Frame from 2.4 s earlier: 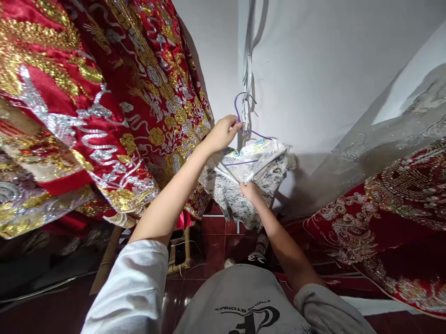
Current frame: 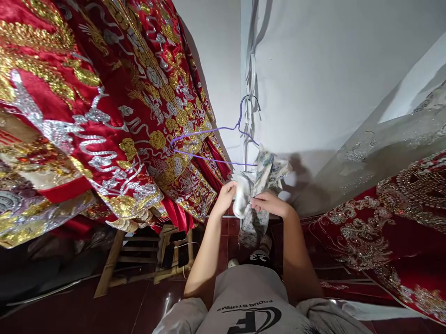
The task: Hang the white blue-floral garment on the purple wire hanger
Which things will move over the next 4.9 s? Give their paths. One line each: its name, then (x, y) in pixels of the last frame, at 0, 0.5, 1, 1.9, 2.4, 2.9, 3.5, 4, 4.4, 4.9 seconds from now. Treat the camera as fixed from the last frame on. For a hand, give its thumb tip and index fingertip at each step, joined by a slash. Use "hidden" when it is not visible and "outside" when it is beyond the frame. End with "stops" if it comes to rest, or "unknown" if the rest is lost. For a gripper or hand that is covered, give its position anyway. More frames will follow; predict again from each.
white blue-floral garment: (256, 190) (249, 227) (256, 209) (262, 189) (264, 199) (253, 187) (224, 241) (253, 188) (248, 182) (236, 181)
purple wire hanger: (233, 139) (233, 139) (233, 139) (252, 138) (241, 136) (220, 130) (253, 177) (258, 123) (251, 139) (251, 139)
left hand: (243, 187)/(241, 190) (242, 186)/(251, 187) (242, 215)/(239, 220) (216, 154)/(219, 156) (224, 137)/(225, 142) (221, 130)/(219, 135) (267, 179)/(271, 174) (202, 141)/(199, 136) (232, 184)/(229, 181) (220, 188)/(213, 182)
right hand: (249, 199)/(253, 208) (247, 208)/(247, 203) (259, 167)/(255, 166) (302, 157)/(306, 148) (275, 144)/(274, 151) unknown

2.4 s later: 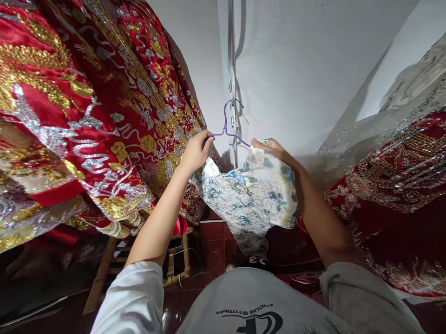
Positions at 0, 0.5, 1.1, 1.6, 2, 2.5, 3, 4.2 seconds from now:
white blue-floral garment: (251, 195) (242, 185) (215, 235) (241, 185) (238, 181) (226, 181) (230, 178) (231, 172)
purple wire hanger: (226, 137) (208, 134) (239, 174) (241, 126) (236, 140) stops
left hand: (212, 139)/(213, 144) (209, 133)/(207, 138) (249, 173)/(253, 169) (191, 143)/(189, 139) (223, 184)/(220, 182) (211, 188)/(205, 183) (232, 200)/(234, 201) (182, 158)/(187, 161)

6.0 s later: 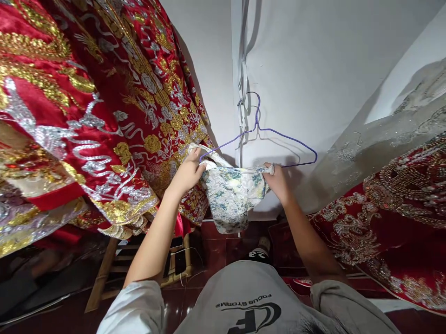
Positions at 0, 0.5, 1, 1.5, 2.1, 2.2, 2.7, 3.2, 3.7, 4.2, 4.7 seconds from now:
white blue-floral garment: (232, 193) (229, 192) (252, 190) (252, 192) (252, 198) (250, 219) (230, 193) (238, 181) (227, 182) (236, 180) (238, 186)
purple wire hanger: (257, 139) (249, 146) (244, 139) (244, 140) (240, 157) (238, 173) (240, 132) (238, 139) stops
left hand: (206, 164)/(206, 159) (211, 153)/(220, 148) (209, 145)/(214, 145) (214, 149)/(214, 146) (240, 155)/(241, 160) (239, 162)/(239, 170) (254, 117)/(256, 130) (228, 195)/(224, 182) (207, 194)/(194, 188) (240, 204)/(240, 207) (225, 171)/(226, 163)
right hand: (261, 170)/(259, 174) (254, 181)/(249, 178) unknown

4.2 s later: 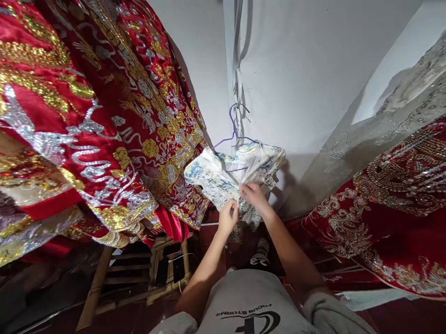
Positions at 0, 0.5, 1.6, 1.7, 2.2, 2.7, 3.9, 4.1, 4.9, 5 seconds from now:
white blue-floral garment: (233, 181) (237, 186) (243, 214) (243, 220) (237, 216) (234, 202) (245, 190) (245, 184) (251, 233) (239, 236)
purple wire hanger: (235, 143) (235, 143) (235, 143) (235, 143) (235, 143) (242, 147) (231, 135) (227, 124) (247, 181) (248, 178)
left hand: (238, 204)/(238, 207) (223, 172)/(224, 164) (230, 190)/(231, 190) (238, 200)/(238, 191) (214, 211)/(208, 212) (206, 159)/(212, 150) (212, 140)/(214, 144) (210, 134)/(212, 137) (264, 185)/(251, 187) (260, 178)/(257, 171)
right hand: (238, 182)/(244, 193) (231, 160)/(232, 170) unknown

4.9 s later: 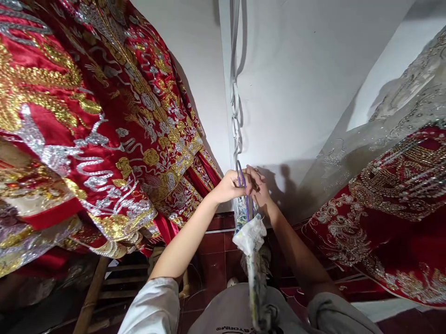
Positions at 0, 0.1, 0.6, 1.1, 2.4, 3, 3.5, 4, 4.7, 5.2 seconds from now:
white blue-floral garment: (251, 241) (239, 245) (240, 200) (229, 190) (240, 186) (241, 185) (241, 191) (243, 192) (244, 224) (238, 216)
purple wire hanger: (245, 190) (245, 187) (240, 150) (244, 151) stops
left hand: (262, 193)/(249, 195) (258, 187)/(255, 180) (207, 189)/(209, 189) (224, 210)/(223, 203) (234, 210)/(222, 203) (245, 205)/(245, 210) (235, 155)/(237, 156) (207, 192)/(207, 200) (240, 212)/(242, 207) (208, 206)/(205, 208)
right hand: (242, 184)/(241, 175) (251, 176)/(250, 174) (258, 145)/(261, 150) (234, 200)/(236, 211) (240, 207)/(240, 212) (246, 154)/(244, 158) (243, 170)/(248, 177) (244, 199)/(248, 205) (243, 203)/(241, 202) (257, 178)/(256, 179)

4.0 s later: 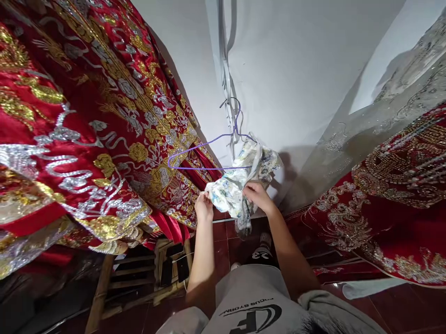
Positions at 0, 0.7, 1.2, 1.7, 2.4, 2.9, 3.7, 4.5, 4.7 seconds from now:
white blue-floral garment: (240, 184) (242, 216) (236, 208) (232, 195) (252, 194) (248, 190) hidden (228, 190) (224, 195)
left hand: (203, 186)/(204, 194) (237, 205)/(239, 200) (205, 200)/(202, 202) (203, 177)/(198, 179) (205, 148)/(206, 146) (196, 154)/(197, 155) unknown
right hand: (242, 191)/(245, 197) (240, 196)/(238, 195) (254, 169)/(253, 170) (255, 174)/(251, 175) unknown

